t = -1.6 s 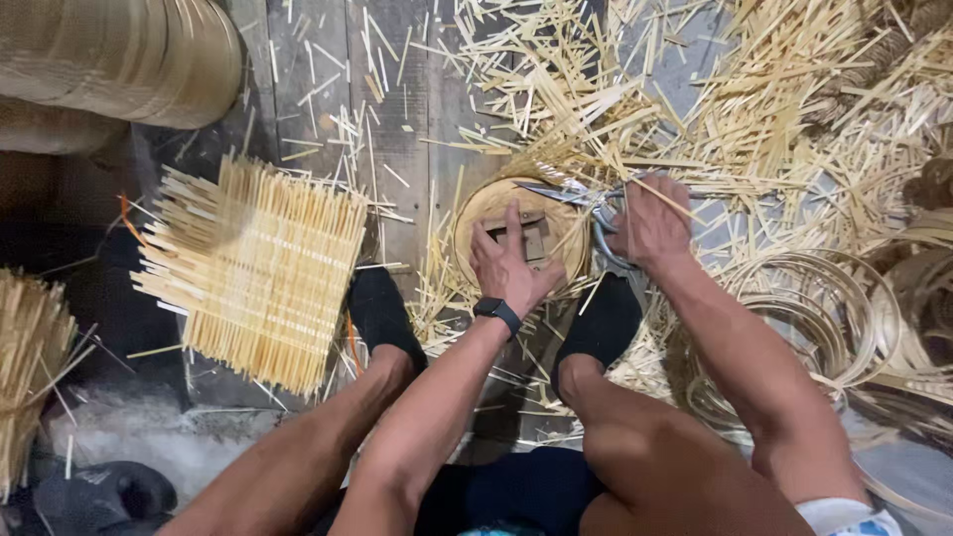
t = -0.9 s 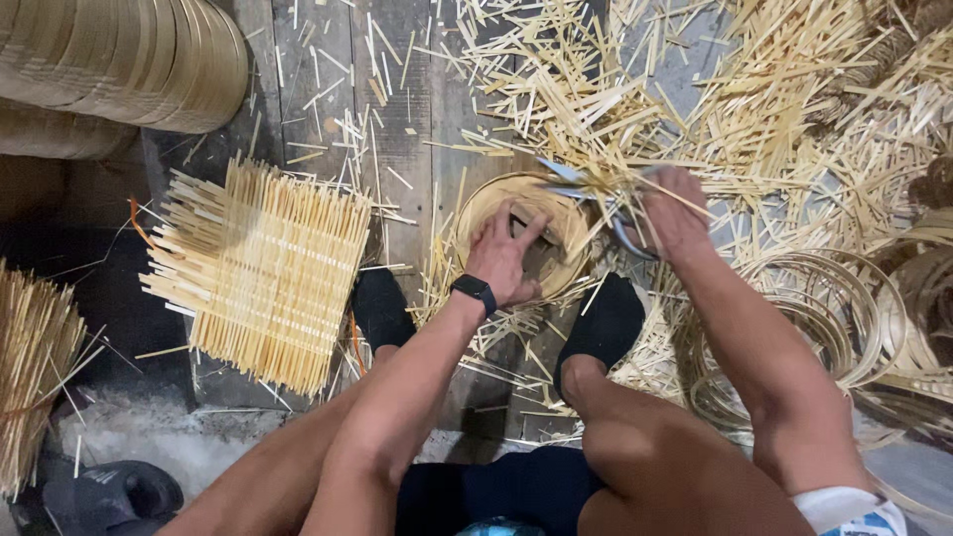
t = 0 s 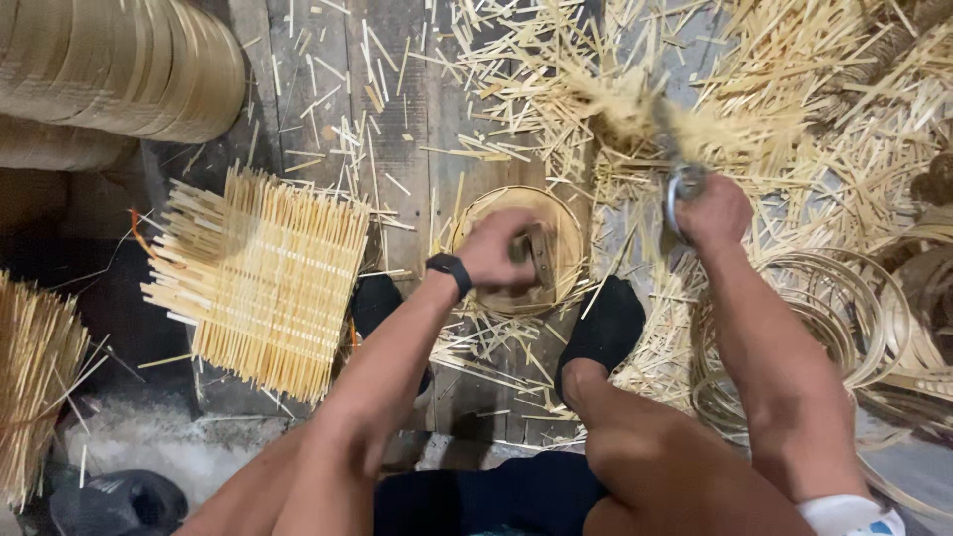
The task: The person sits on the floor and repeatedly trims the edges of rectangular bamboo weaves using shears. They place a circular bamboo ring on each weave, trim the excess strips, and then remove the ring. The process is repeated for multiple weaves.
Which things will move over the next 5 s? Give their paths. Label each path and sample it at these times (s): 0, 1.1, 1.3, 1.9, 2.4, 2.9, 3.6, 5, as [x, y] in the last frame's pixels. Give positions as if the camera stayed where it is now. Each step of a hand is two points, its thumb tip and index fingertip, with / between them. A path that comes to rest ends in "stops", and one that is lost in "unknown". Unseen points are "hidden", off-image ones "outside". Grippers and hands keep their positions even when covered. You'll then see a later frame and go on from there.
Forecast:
metal shears: [673, 156] [722, 155] stops
round wooden mold with block handle: [518, 250] [515, 257] [514, 260] [520, 244] [534, 228] [609, 234] [627, 252] [555, 255]
round woven bamboo tray: [518, 253] [515, 258] [514, 263] [520, 246] [531, 230] [576, 212] [515, 264] hidden
left hand: [531, 269]/[533, 217] [496, 179]/[492, 169] [461, 237]/[456, 241] [477, 258]/[494, 260] [507, 270]/[515, 265] [547, 228]/[536, 211] [466, 268]/[465, 266] [575, 364]/[586, 337]
right hand: [662, 196]/[694, 194] [572, 245]/[588, 245] [571, 264]/[578, 267] [573, 262]/[575, 271] [587, 246]/[594, 247] [587, 249]/[632, 203] [669, 262]/[673, 213] [641, 231]/[634, 215]

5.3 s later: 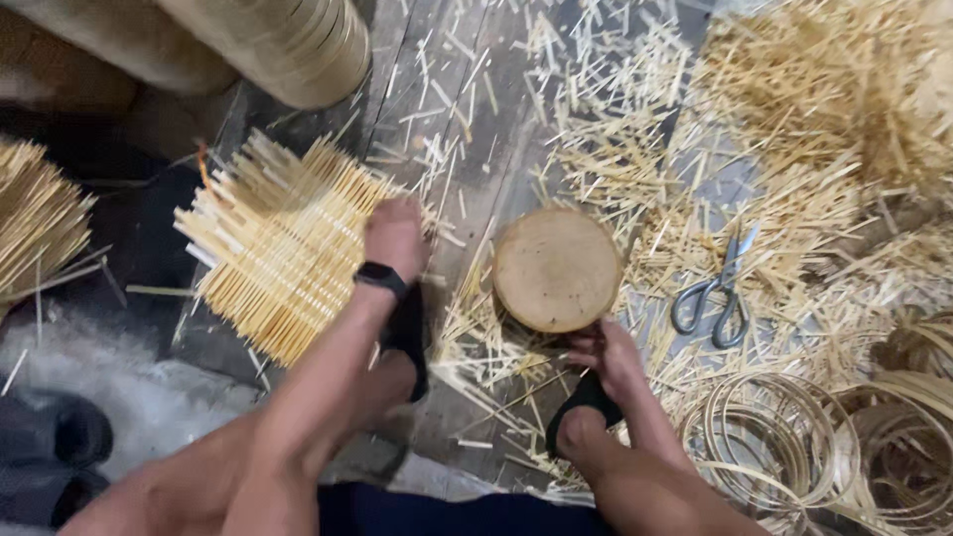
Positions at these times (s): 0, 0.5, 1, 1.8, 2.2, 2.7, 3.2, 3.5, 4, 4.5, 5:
rectangular bamboo weave: [305, 250] [307, 236] [303, 227] [498, 199] [559, 256] [560, 257] [558, 265] [560, 261] [571, 271] stops
thin bamboo ring: hidden hidden hidden hidden hidden hidden hidden [734, 480] [860, 402] [662, 397] [658, 431]
left hand: [425, 242]/[414, 219] [369, 263]/[350, 244] [368, 281]/[343, 247] [480, 284]/[509, 251] [534, 320]/[554, 287] [521, 301]/[567, 273] [522, 321]/[570, 280] [517, 324]/[565, 278] [706, 309]/[730, 255] [703, 279]/[677, 327] [626, 230]/[620, 306]
right hand: [604, 316]/[582, 320] [612, 321]/[589, 324] [612, 322]/[592, 324] [659, 301]/[624, 293] [614, 298]/[617, 300] [614, 297]/[615, 290] [806, 454]/[821, 458] [719, 455]/[720, 458] [941, 438]/[921, 437] [727, 322]/[758, 313] [631, 312]/[637, 307]

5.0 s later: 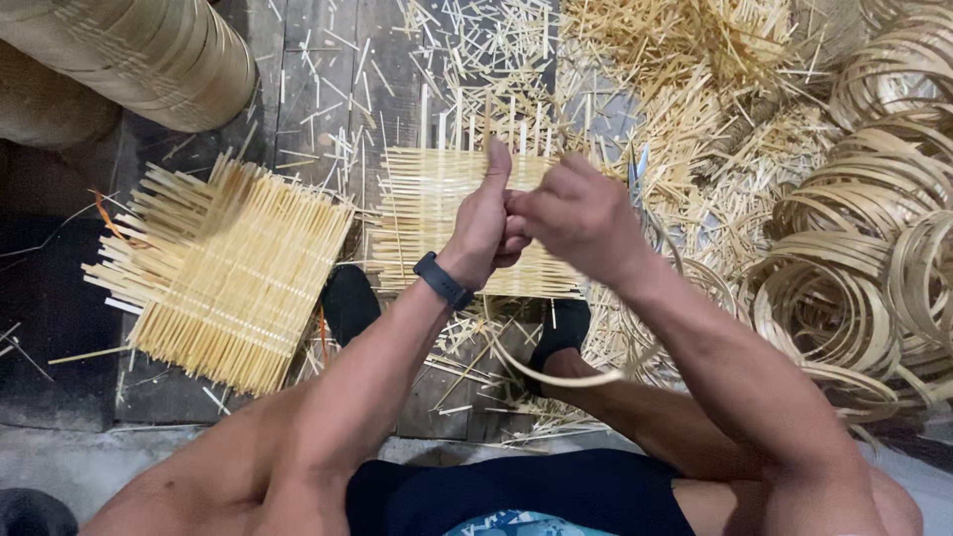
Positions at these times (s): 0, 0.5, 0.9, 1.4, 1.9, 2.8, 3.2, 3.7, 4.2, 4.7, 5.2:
rectangular bamboo weave: [469, 220] [469, 220] [469, 220] [469, 220] [469, 220] [469, 220] [484, 199] [477, 216] [470, 219] [473, 221] [482, 220]
thin bamboo ring: [573, 305] [528, 234] [491, 212] [463, 219] [462, 217] [460, 219] [482, 215] [476, 228] [468, 228] [471, 232] [477, 224]
left hand: [489, 144]/[511, 215] [437, 131]/[443, 169] [395, 138]/[410, 162] [398, 216]/[390, 205] [398, 212]/[391, 208] [391, 196]/[392, 197] [471, 157]/[470, 152] [469, 163]/[466, 170] [469, 166]/[458, 180] [451, 165]/[438, 187] [476, 194]/[462, 178]
right hand: [516, 212]/[517, 203] [638, 147]/[618, 191] [572, 175]/[570, 181] [521, 210]/[528, 194] [520, 211]/[528, 203] [505, 228]/[528, 193] [440, 281]/[446, 224] [492, 169]/[489, 164] [499, 164]/[506, 183] [503, 167]/[502, 200] [702, 157]/[714, 169]

